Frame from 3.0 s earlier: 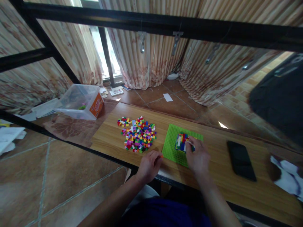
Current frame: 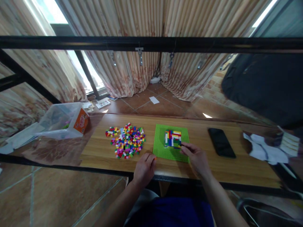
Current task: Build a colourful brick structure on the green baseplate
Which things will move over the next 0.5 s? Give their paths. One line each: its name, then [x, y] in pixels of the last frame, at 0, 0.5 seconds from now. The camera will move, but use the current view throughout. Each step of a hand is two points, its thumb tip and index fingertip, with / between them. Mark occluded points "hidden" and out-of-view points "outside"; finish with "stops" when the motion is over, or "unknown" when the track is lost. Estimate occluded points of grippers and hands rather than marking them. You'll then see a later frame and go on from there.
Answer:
small dark toy brick: [180, 146] [177, 139]
right hand: [181, 147]/[180, 145] [178, 140]/[177, 139]

